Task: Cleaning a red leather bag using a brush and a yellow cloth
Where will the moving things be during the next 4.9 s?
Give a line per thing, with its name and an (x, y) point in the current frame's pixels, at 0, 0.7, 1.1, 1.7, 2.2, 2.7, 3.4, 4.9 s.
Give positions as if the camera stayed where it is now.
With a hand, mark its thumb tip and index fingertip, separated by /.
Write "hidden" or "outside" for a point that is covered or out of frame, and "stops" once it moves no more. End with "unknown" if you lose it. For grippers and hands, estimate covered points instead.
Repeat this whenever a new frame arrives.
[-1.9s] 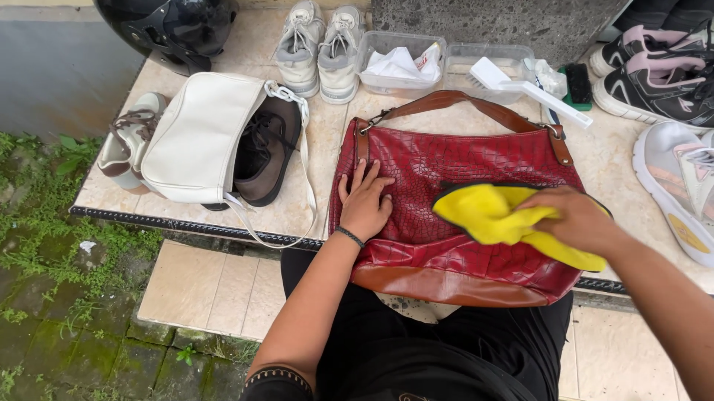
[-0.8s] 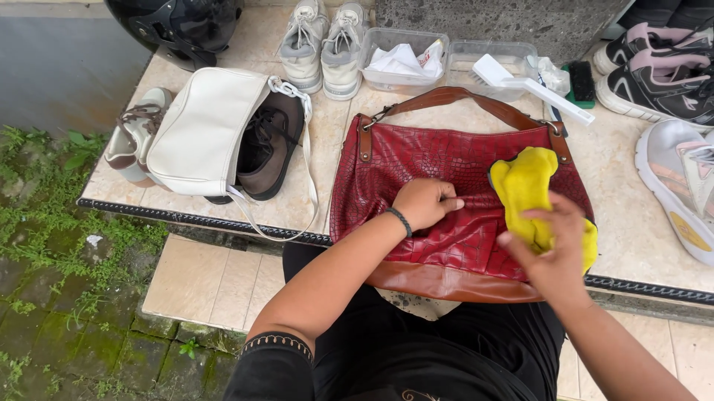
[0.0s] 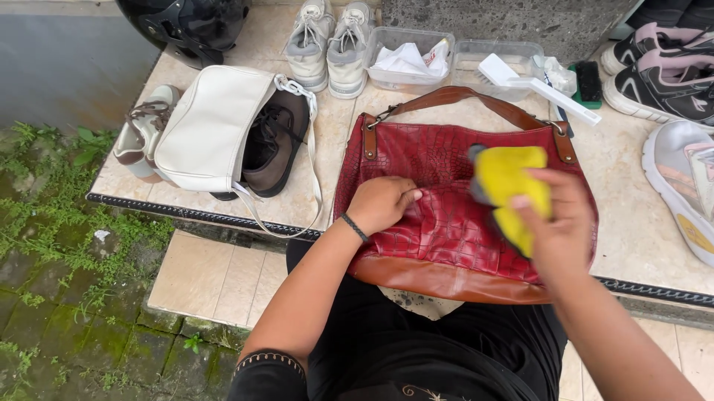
yellow cloth with grey backing: (510, 189) (448, 197) (457, 187) (443, 186) (466, 250) (428, 251) (618, 218) (558, 135)
left hand: (419, 192)/(414, 197) (409, 181)/(406, 195) (415, 185)/(416, 193) (415, 185)/(416, 187) (416, 186)/(415, 196) (413, 187)/(404, 202) (436, 212)/(422, 182) (428, 223)/(426, 224)
right hand: (515, 198)/(538, 171) (412, 221)/(413, 209) (454, 190)/(464, 178) (443, 194)/(436, 173) (475, 284)/(460, 278) (426, 293)/(409, 284) (667, 200)/(666, 188) (606, 115)/(604, 114)

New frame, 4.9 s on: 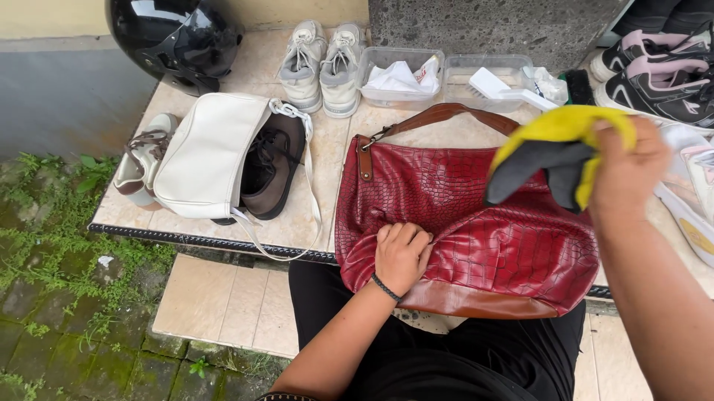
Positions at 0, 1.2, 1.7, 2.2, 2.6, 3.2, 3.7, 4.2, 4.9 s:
red leather bag: (463, 225) (468, 227) (448, 239) (442, 237) (434, 235) (438, 236) (467, 232) (498, 230) (508, 244)
yellow cloth with grey backing: (554, 150) (585, 201) (659, 229) (596, 168) (464, 184) (421, 178) (421, 178) (377, 175) (367, 120)
left hand: (430, 240)/(428, 241) (468, 231)/(462, 205) (499, 234)/(488, 232) (469, 228)/(466, 229) (474, 229)/(469, 222) (466, 228)/(463, 227) (477, 222)/(471, 212) (371, 176)/(367, 166) (361, 144)/(372, 125)
right hand: (601, 126)/(599, 125) (579, 241)/(592, 220) outside (622, 176)/(643, 143) (488, 186)/(483, 164) (572, 176)/(575, 154) (582, 167)/(587, 159) (611, 169)/(621, 153) (632, 178)/(644, 156)

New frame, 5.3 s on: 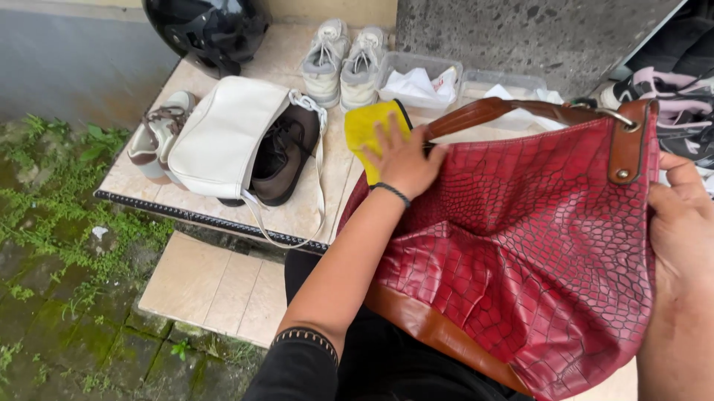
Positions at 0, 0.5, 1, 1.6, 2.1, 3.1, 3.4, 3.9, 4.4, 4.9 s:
red leather bag: (508, 247) (502, 245) (483, 248) (455, 244) (452, 244) (476, 232) (533, 228) (537, 234) (497, 263) (492, 256)
yellow cloth with grey backing: (375, 134) (358, 146) stops
left hand: (446, 145)/(425, 127) (515, 143)/(499, 111) (573, 185)/(519, 119) (486, 195)/(469, 149) (487, 198)/(489, 150) (541, 112)/(527, 114) (539, 251)/(543, 175) (476, 202)/(469, 190) (464, 266)/(454, 263) (500, 192)/(481, 178)
right hand: (630, 189)/(652, 158) (606, 182)/(631, 148) (556, 181)/(572, 149) (547, 223)/(539, 211) (512, 232)/(513, 225) (536, 197)/(530, 194) (626, 160)/(619, 161) (640, 192)/(641, 196) (595, 235)/(596, 238) (516, 275)/(518, 204)

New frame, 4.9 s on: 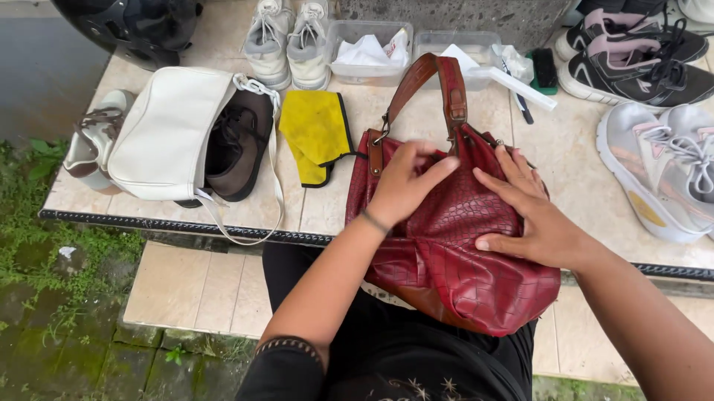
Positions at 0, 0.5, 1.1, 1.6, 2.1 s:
small dark-handled toothbrush: (521, 105) (521, 105) (521, 105) (521, 105) (528, 91)
left hand: (455, 163)/(438, 150) (458, 145)/(446, 126) (435, 150)/(427, 130) stops
right hand: (480, 244)/(475, 173) (483, 302)/(467, 242) (583, 104)/(586, 95) (519, 97)/(524, 92) (523, 92)/(533, 79)

